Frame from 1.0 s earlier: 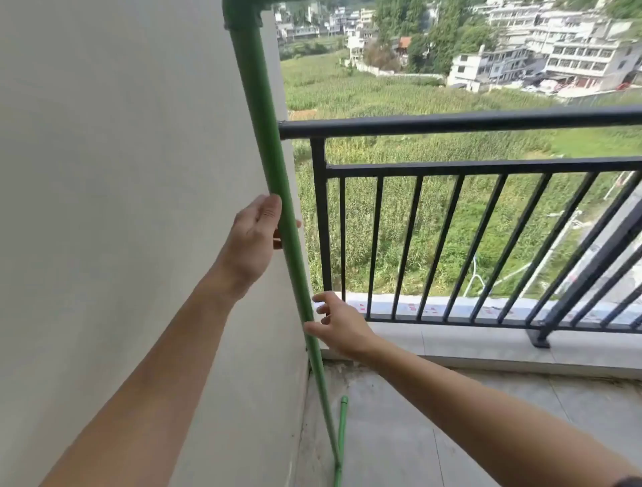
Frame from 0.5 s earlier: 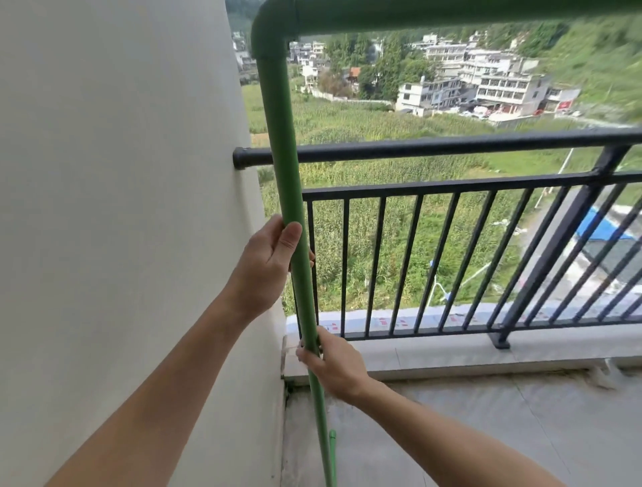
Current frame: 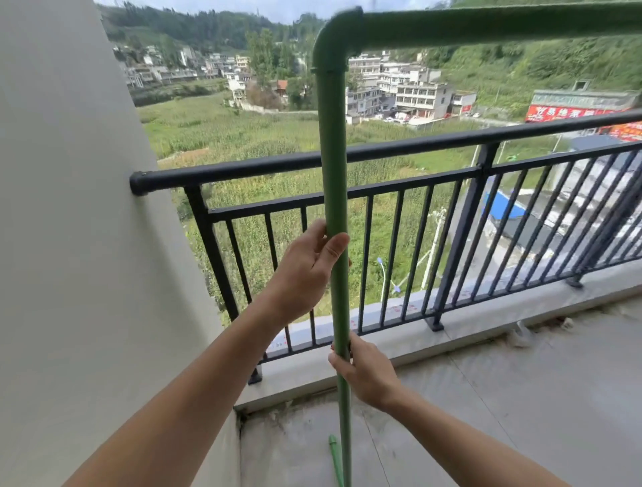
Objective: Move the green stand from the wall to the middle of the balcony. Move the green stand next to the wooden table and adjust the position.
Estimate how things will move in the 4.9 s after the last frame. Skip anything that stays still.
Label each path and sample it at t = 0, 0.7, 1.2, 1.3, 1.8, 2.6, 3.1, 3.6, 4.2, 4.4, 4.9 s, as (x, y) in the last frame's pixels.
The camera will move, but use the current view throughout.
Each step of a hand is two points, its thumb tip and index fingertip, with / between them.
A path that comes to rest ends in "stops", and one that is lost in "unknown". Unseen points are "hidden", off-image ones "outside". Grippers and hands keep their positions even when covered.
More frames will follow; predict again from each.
green pipe stand: (338, 231) (637, 228) outside outside outside (565, 168) (577, 171) outside stops
left hand: (348, 232)/(349, 244) outside outside outside outside (591, 131)/(585, 133) (598, 139)/(591, 141) (568, 258)/(564, 256) outside outside outside
right hand: (330, 352)/(336, 354) (561, 329)/(565, 327) outside outside outside (533, 214)/(536, 220) (539, 224)/(540, 230) outside outside outside outside

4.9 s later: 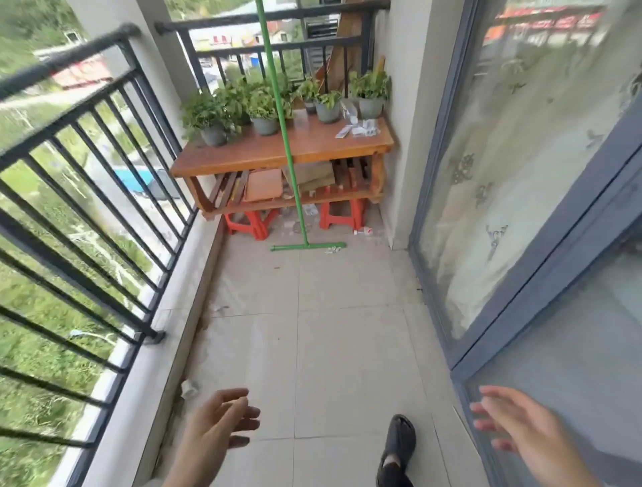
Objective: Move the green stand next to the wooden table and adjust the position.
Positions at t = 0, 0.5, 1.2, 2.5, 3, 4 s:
green pipe stand: (284, 129) (284, 129) (284, 129) (211, 92) (167, 100) (141, 87)
left hand: (244, 401)/(253, 396) (292, 237)/(296, 236) (274, 140)/(277, 140) (242, 27)/(242, 35) (186, 31)/(187, 36) (174, 43)/(170, 49)
right hand: (500, 414)/(478, 399) (417, 194)/(413, 193) (378, 132)/(376, 131) (254, 100)/(256, 102) (205, 102)/(208, 103) (195, 102)/(196, 105)

